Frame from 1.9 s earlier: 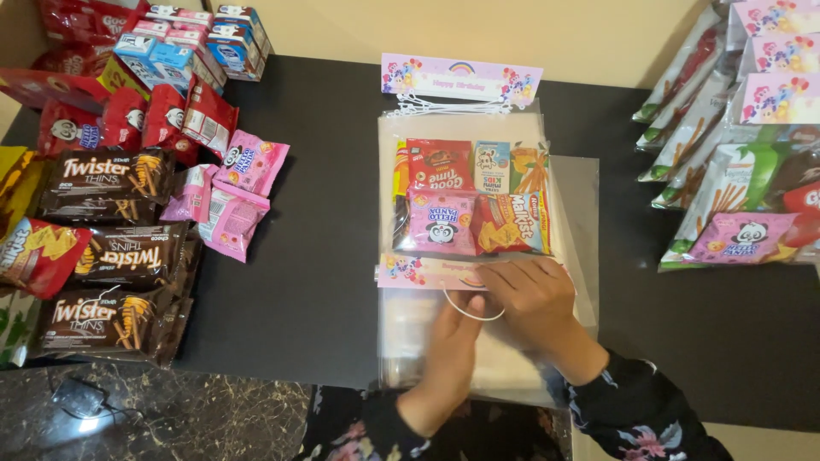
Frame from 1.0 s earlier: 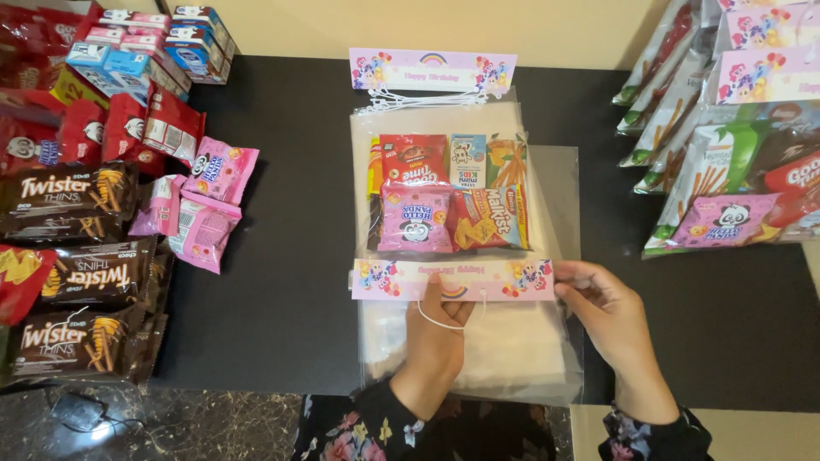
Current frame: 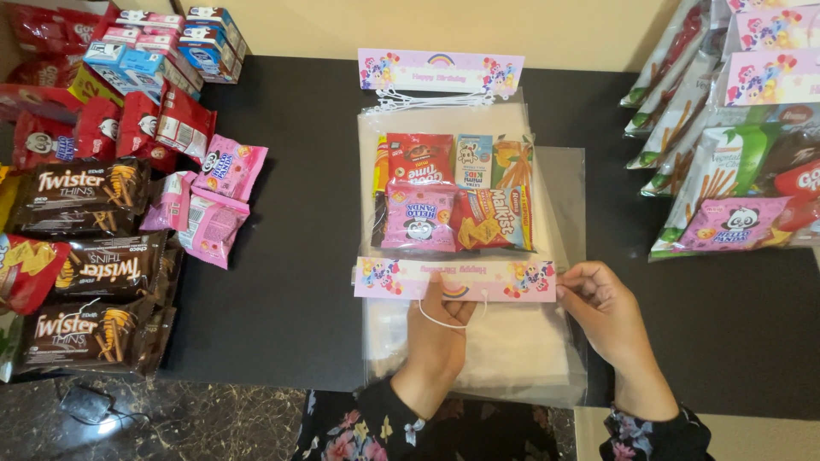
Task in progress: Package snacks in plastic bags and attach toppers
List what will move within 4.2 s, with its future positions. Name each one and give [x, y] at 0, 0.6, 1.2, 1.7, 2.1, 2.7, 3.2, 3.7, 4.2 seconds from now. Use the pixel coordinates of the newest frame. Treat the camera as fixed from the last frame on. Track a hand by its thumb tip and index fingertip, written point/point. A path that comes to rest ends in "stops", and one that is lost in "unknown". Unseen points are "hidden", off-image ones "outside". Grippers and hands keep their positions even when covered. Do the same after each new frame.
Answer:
filled snack bag with birthday topper: [456, 215] [456, 216] [450, 216] [454, 216] [444, 203] [526, 177] [785, 286] outside outside
left hand: [434, 274]/[449, 279] [434, 275]/[446, 277] [458, 273]/[460, 277] [458, 272]/[453, 274] [451, 256]/[446, 246] [567, 201]/[554, 193] outside outside outside
right hand: [560, 289]/[565, 283] [565, 293]/[559, 274] [485, 292]/[467, 277] [481, 238]/[472, 215] [429, 132]/[442, 119] [512, 111]/[493, 139] [727, 288]/[698, 282] [813, 312]/[803, 298] [768, 277]/outside

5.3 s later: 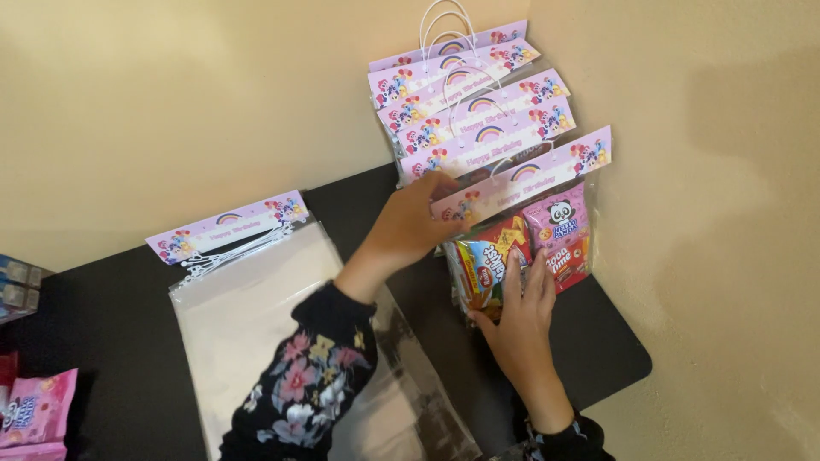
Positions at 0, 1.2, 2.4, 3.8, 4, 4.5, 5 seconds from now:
left hand: [466, 224]/[456, 190] [473, 258]/[440, 239] [489, 325]/[450, 298] [499, 337]/[460, 299] [500, 338]/[459, 294] [493, 359]/[456, 313] outside/[416, 411]
right hand: [474, 311]/[513, 255] [474, 334]/[524, 289] [482, 348]/[535, 302] [495, 339]/[511, 324] [491, 338]/[503, 330] [488, 335]/[503, 329] [479, 359]/[492, 335]

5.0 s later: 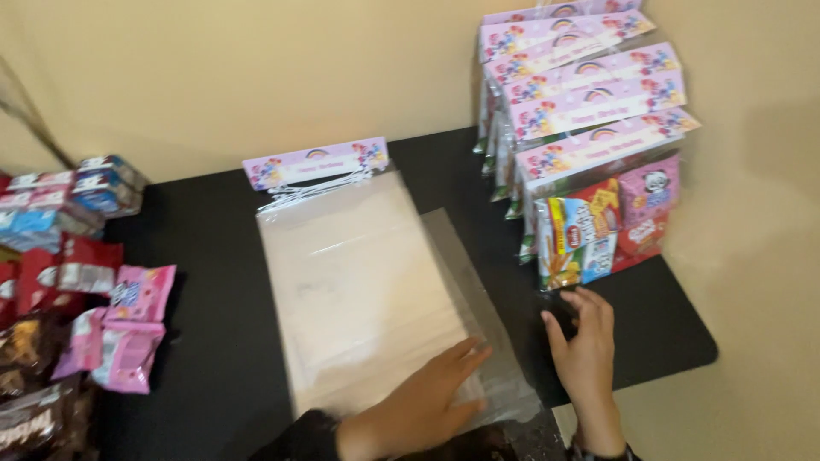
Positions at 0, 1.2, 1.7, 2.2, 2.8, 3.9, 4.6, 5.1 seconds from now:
green and white vegetable stick snack packet: hidden hidden hidden hidden outside outside outside [283, 291]
left hand: [484, 404]/[489, 349] [383, 448]/[371, 395] [374, 424]/[356, 386] [355, 421]/[349, 401] [224, 421]/[194, 395] outside outside [322, 338]/[325, 328]
right hand: [547, 316]/[564, 295] [433, 263]/[431, 267] [454, 334]/[463, 311] [459, 348]/[470, 344] [390, 387]/[390, 371] [385, 389]/[383, 373] [389, 390]/[386, 375] [382, 327]/[375, 278]

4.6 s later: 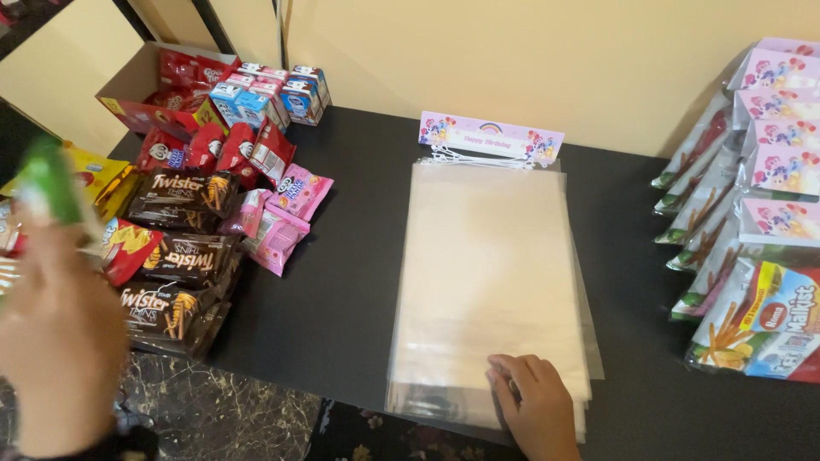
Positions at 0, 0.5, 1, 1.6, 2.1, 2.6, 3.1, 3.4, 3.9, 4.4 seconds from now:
green and white vegetable stick snack packet: [54, 195] [503, 226] [538, 228] [532, 231] [559, 223] [526, 233] [520, 240] [518, 237] [498, 231] [491, 217]
left hand: [67, 262]/[56, 217] [488, 291]/[494, 283] [471, 262]/[467, 226] [464, 255]/[466, 260] [477, 273]/[478, 272] [483, 275]/[487, 248] [477, 263]/[481, 255] [491, 281]/[496, 244] [477, 265]/[477, 240] [477, 260]/[474, 240]
right hand: [492, 375]/[492, 359] [529, 309]/[531, 261] [544, 241]/[544, 225] [540, 243]/[542, 227] [569, 238]/[569, 228] [543, 238]/[529, 241] [533, 248]/[520, 248] [528, 248]/[515, 245] [523, 250]/[515, 241] [501, 266]/[517, 260]

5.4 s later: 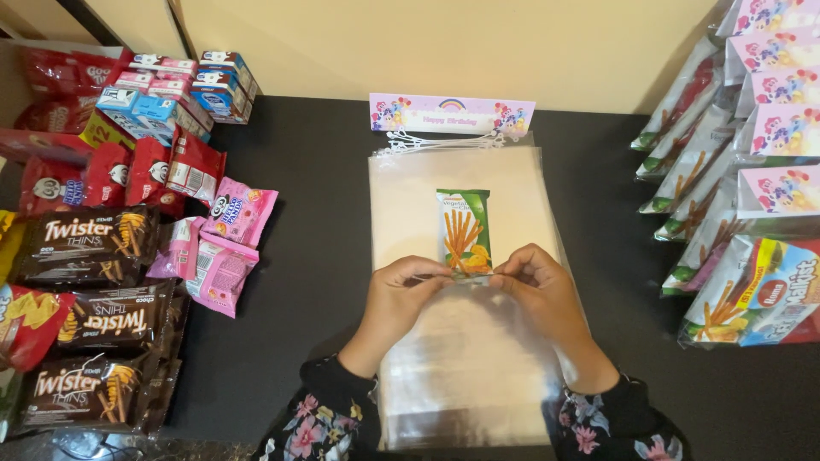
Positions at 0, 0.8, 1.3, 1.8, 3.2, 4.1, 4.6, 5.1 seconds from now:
green and white vegetable stick snack packet: [465, 234] [454, 232] [454, 233] [455, 237] [464, 230] [470, 236] [475, 265] [476, 285]
left hand: [452, 279]/[450, 268] [452, 281]/[445, 272] [443, 299]/[449, 285] [440, 292]/[429, 275] [452, 294]/[446, 278] [463, 287]/[434, 240] [427, 266]/[445, 244] [464, 291]/[457, 259]
right hand: [490, 277]/[503, 270] [479, 277]/[480, 268] [482, 292]/[474, 268] [489, 288]/[489, 278] [491, 279]/[488, 277] [469, 288]/[469, 267] [533, 252]/[564, 217] [514, 274]/[508, 260]

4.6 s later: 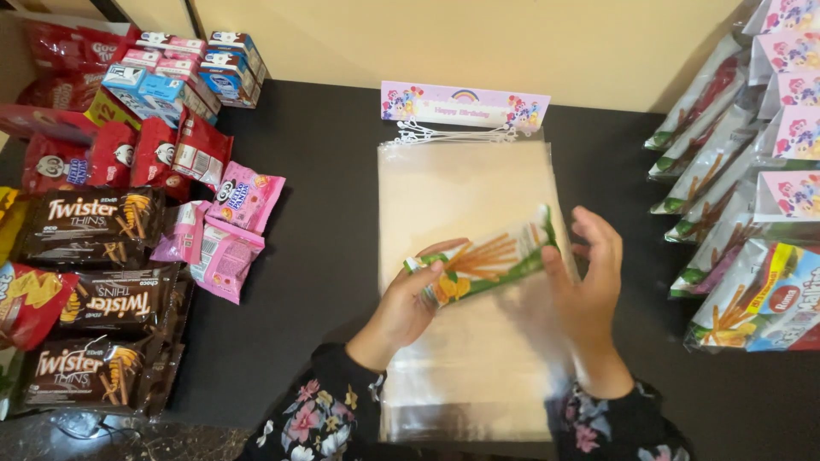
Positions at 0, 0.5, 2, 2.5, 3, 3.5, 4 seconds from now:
green and white vegetable stick snack packet: [487, 260] [488, 280] [612, 257] [648, 382] [623, 385] [577, 365] [600, 373]
left hand: [439, 259]/[456, 238] [476, 285]/[469, 253] [484, 346]/[502, 323] [495, 339]/[507, 310] [500, 330]/[510, 308] [503, 336]/[513, 303] [509, 351]/[517, 305]
right hand: [548, 248]/[580, 214] [528, 270]/[520, 256] [662, 276]/[680, 262] [688, 413]/[731, 388] [662, 420]/[707, 390] [594, 407]/[648, 385] [620, 417]/[681, 403]

